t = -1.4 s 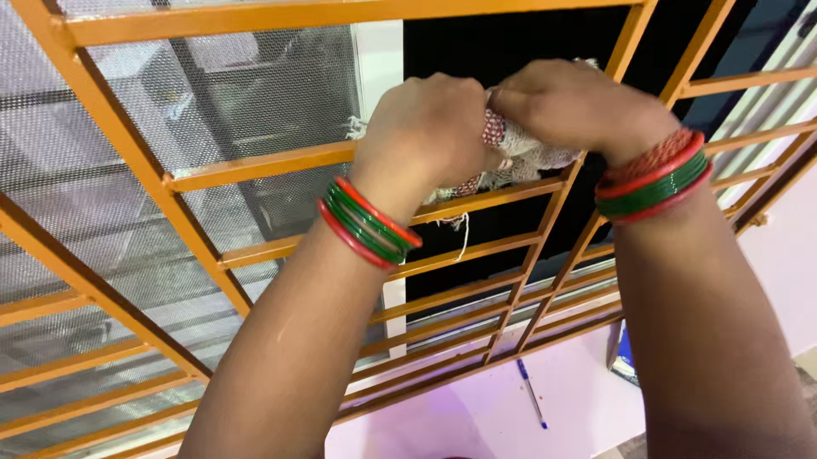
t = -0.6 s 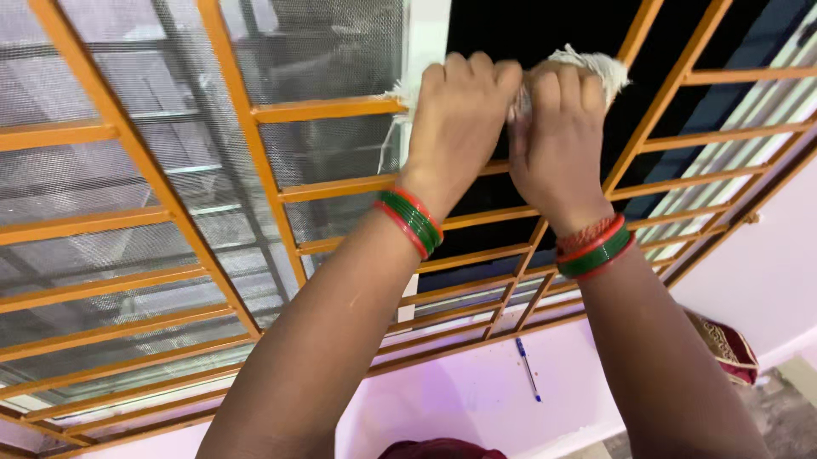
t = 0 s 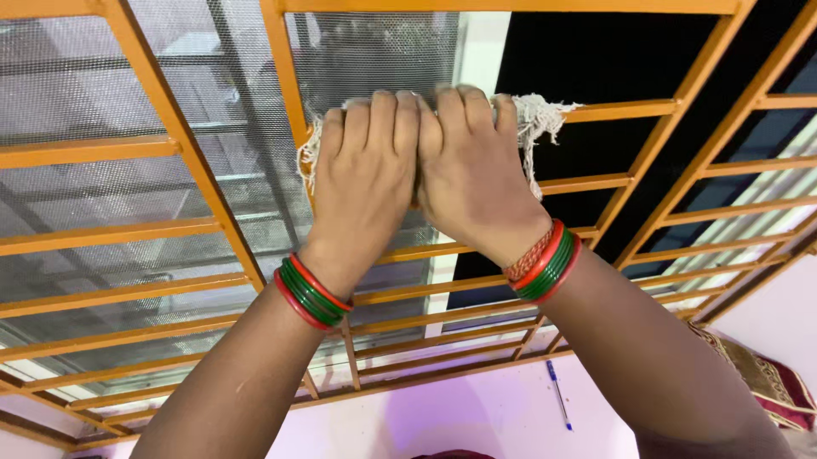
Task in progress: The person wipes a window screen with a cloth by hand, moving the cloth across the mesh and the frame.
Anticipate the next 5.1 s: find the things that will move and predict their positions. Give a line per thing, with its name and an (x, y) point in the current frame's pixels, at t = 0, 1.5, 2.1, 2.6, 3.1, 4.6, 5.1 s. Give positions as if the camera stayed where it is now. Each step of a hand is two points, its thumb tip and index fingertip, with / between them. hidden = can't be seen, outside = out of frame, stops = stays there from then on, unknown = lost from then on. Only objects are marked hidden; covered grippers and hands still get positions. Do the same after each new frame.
white fringed cloth with red stripe: (421, 134) (412, 139) (409, 139) (405, 128) (533, 123) (579, 124) (544, 183)
left hand: (404, 137)/(402, 98) (381, 133)/(376, 105) (373, 154)/(368, 143) (380, 132)/(369, 134) (515, 99)/(516, 96) (553, 176)/(587, 104) (517, 239)/(513, 227)
right hand: (425, 163)/(419, 99) (408, 148)/(408, 73) (429, 144)/(423, 116) (427, 141)/(422, 107) (530, 121)/(543, 103) (592, 193)/(593, 139) (549, 232)/(554, 197)

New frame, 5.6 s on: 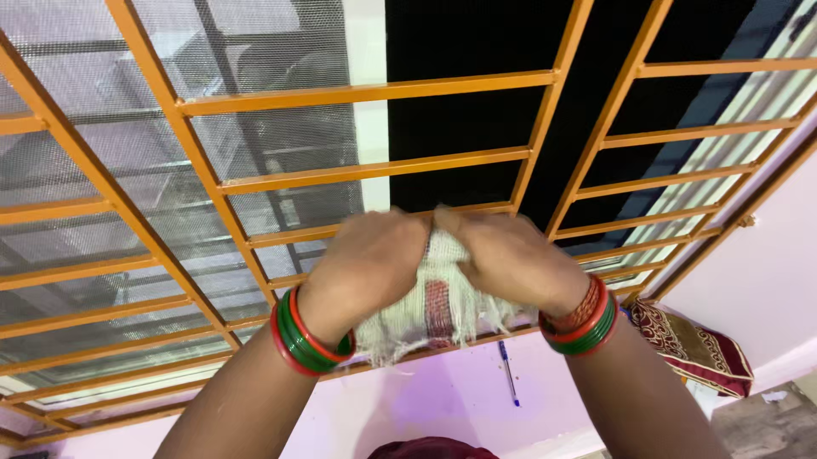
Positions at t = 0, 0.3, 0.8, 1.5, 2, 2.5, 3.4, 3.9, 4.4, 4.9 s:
white fringed cloth with red stripe: (437, 291) (439, 154) (443, 173) (442, 177) (438, 171) (423, 186) (360, 177) (354, 176) (355, 188) (316, 197)
left hand: (397, 253)/(407, 249) (412, 150)/(415, 108) (418, 215)/(412, 151) (415, 190)/(414, 183) (418, 166)/(420, 155) (375, 192)/(377, 162) (336, 194)/(336, 185) (336, 170)/(338, 151) (282, 176)/(281, 182) (296, 220)/(284, 206)
right hand: (461, 261)/(434, 215) (451, 148)/(437, 111) (440, 209)/(435, 148) (449, 204)/(442, 186) (443, 176)/(440, 150) (395, 181)/(394, 159) (379, 196)/(384, 191) (367, 172)/(360, 146) (315, 178)/(318, 176) (324, 221)/(339, 202)

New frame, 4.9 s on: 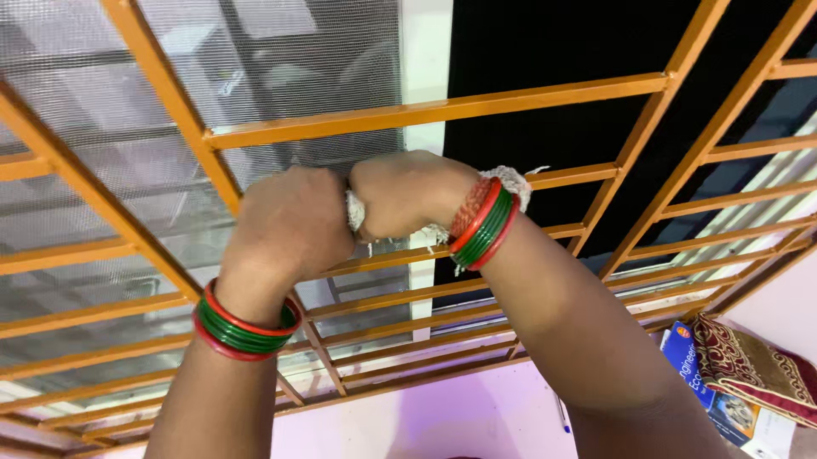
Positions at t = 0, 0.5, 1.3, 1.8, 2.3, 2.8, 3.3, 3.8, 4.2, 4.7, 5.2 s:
white fringed cloth with red stripe: (361, 210) (406, 224) (547, 222) (519, 245) (519, 232) (523, 222) (476, 250) (408, 259) (415, 243) (417, 238) (398, 302)
left hand: (342, 237)/(328, 221) (369, 208)/(368, 211) (529, 239)/(537, 190) (495, 238)/(494, 220) (507, 244)/(504, 243) (503, 219)/(504, 226) (452, 264)/(458, 218) (383, 255)/(384, 251) (398, 264)/(396, 253) (396, 243)/(404, 215) (374, 324)/(389, 280)
right hand: (370, 237)/(384, 215) (388, 234)/(396, 203) (519, 233)/(533, 205) (509, 236)/(514, 211) (513, 245)/(517, 229) (514, 241)/(513, 220) (473, 248)/(480, 224) (412, 254)/(414, 242) (418, 255)/(428, 245) (429, 254)/(420, 219) (402, 328)/(400, 290)

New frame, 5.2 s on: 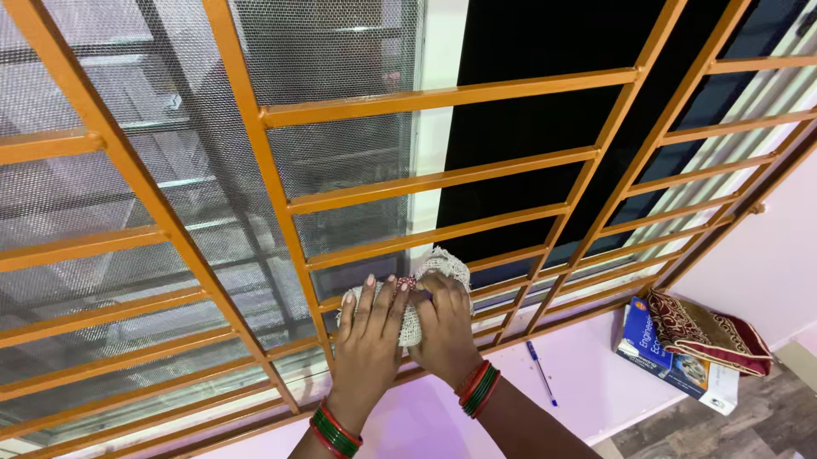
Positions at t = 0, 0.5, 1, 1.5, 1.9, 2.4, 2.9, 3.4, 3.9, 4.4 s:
white fringed cloth with red stripe: (410, 301) (406, 292) (409, 286) (409, 289) (439, 280) (454, 277) (463, 268) (455, 260) (454, 289) (463, 298)
left hand: (389, 325)/(401, 281) (390, 290)/(391, 286) (401, 302)/(397, 281) (397, 290)/(393, 277) (428, 274)/(426, 266) (438, 263)/(438, 266) (451, 288)/(446, 276) (441, 256)/(442, 251) (452, 301)/(455, 273) (445, 300)/(446, 285)
right hand: (414, 326)/(411, 289) (400, 285)/(405, 269) (424, 301)/(423, 288) (399, 295)/(402, 269) (435, 279)/(438, 259) (449, 264)/(453, 257) (457, 289)/(465, 272) (454, 267)/(454, 238) (463, 306)/(462, 278) (476, 303)/(461, 277)

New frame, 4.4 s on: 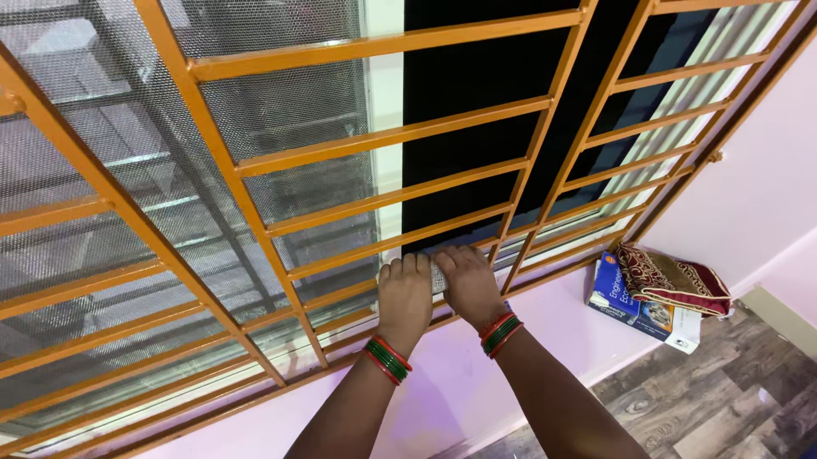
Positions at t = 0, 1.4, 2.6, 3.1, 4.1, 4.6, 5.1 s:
white fringed cloth with red stripe: (437, 274) (428, 282) (457, 279) (438, 280) (392, 295) (385, 294) (384, 289)
left hand: (420, 277)/(420, 263) (423, 280)/(421, 274) (450, 276)/(444, 263) (445, 285)/(429, 270) (381, 303)/(375, 278) (383, 307)/(374, 295) (382, 297)/(373, 275)
right hand: (450, 278)/(433, 253) (447, 292)/(432, 273) (456, 270)/(455, 262) (444, 267)/(435, 256) (404, 296)/(398, 275) (393, 308)/(390, 289) (388, 300)/(388, 276)

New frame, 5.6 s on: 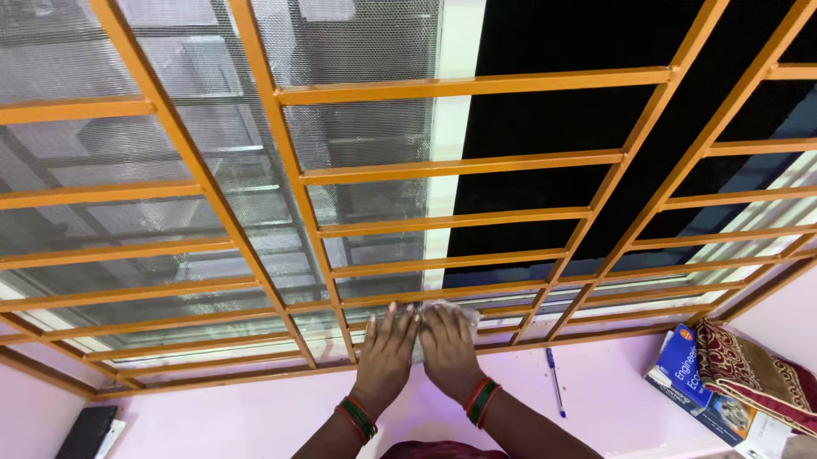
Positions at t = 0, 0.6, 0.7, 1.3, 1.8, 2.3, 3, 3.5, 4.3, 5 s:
white fringed cloth with red stripe: (421, 329) (414, 334) (416, 335) (415, 324) (419, 323) (414, 325) (411, 332) (413, 327) (488, 318) (480, 328)
left hand: (402, 349)/(415, 313) (403, 342)/(404, 322) (404, 337)/(403, 326) (405, 337)/(407, 319) (406, 321)/(404, 292) (397, 337)/(410, 299) (402, 325)/(405, 317) (407, 333)/(404, 307) (484, 324)/(487, 297) (468, 346)/(471, 318)
right hand: (427, 341)/(424, 322) (417, 337)/(412, 314) (410, 335)/(411, 317) (423, 332)/(425, 318) (418, 334)/(415, 290) (427, 330)/(422, 304) (407, 335)/(408, 313) (411, 320)/(410, 305) (495, 325)/(494, 300) (481, 336)/(483, 315)

